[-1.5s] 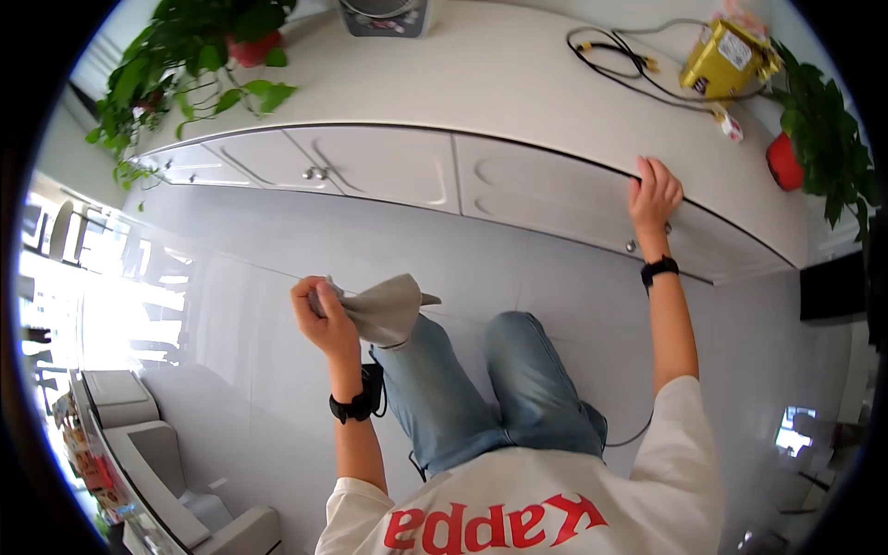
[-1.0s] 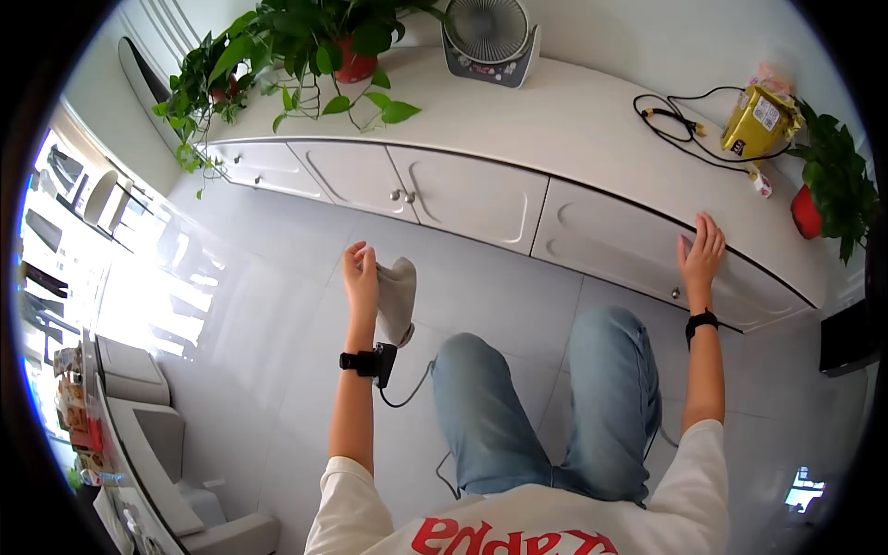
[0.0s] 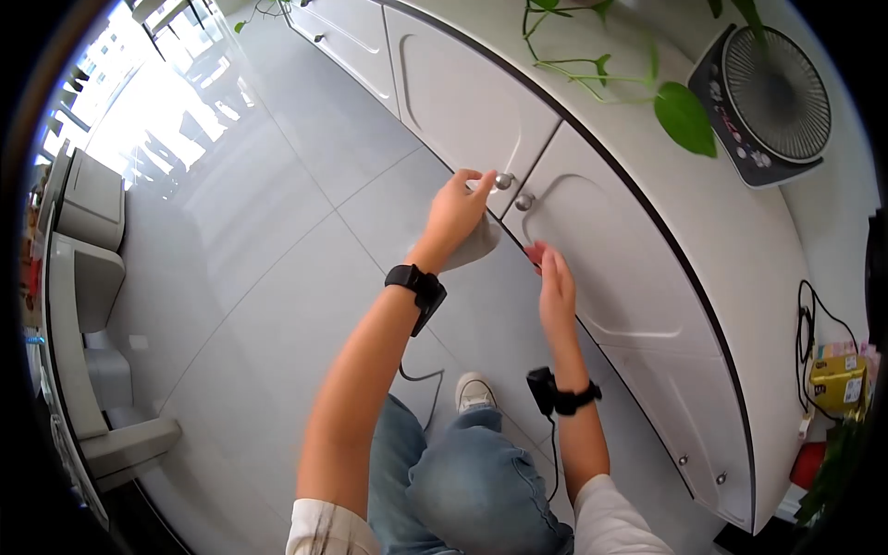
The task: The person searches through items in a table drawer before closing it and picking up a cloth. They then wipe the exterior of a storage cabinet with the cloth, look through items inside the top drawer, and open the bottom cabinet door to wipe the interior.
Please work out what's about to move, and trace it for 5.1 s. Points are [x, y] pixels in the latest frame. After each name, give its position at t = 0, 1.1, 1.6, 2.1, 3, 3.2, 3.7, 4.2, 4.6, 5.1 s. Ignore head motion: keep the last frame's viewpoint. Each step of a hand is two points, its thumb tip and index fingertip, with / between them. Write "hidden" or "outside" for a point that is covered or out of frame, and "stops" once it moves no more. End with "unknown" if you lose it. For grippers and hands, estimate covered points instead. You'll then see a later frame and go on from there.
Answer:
gray cloth: [475, 241] [415, 254] [438, 255] [458, 255] [386, 305] [342, 337] [297, 535] [345, 419] [415, 463] [532, 376]
white cabinet door with silver knob: [469, 108] [415, 124] [459, 129] [459, 118] stops
white cabinet door with lavender inner face: [610, 250] [583, 326] [556, 330] [566, 384] [596, 423] [607, 407] stops
left hand: [494, 177]/[484, 186] [415, 209]/[418, 223] [473, 196]/[471, 206] [476, 211]/[467, 216] [366, 250]/[368, 256] [332, 257]/[334, 257] [223, 495]/[236, 481] [338, 367]/[385, 338] [425, 442]/[414, 408] [543, 390]/[524, 347]
right hand: [545, 254]/[534, 246] [475, 298]/[464, 319] [473, 309]/[461, 333] [489, 379]/[467, 390] [530, 487]/[525, 468] [559, 502]/[564, 481] [347, 546]/[338, 531] [357, 441]/[364, 406] [438, 444]/[432, 423] [532, 406]/[541, 397]

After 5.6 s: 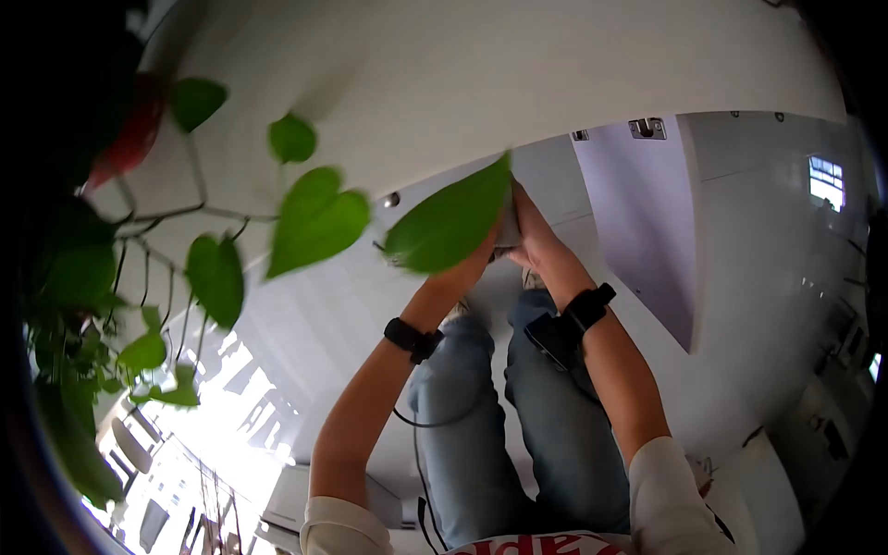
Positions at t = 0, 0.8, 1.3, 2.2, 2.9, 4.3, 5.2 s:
gray cloth: [508, 226] [489, 102] [470, 76] [434, 143] [402, 54] [461, 80] [467, 81]
left hand: [496, 215]/[490, 195] [467, 188]/[465, 180] [462, 120]/[453, 104] [468, 173]/[464, 159] [438, 146]/[432, 126] [462, 153]/[434, 117] [448, 147]/[431, 112]
right hand: [511, 168]/[477, 179] [467, 142]/[465, 106] [439, 78]/[435, 64] [428, 136]/[421, 118] [367, 33]/[384, 15] [492, 85]/[495, 46] [366, 48]/[371, 25]

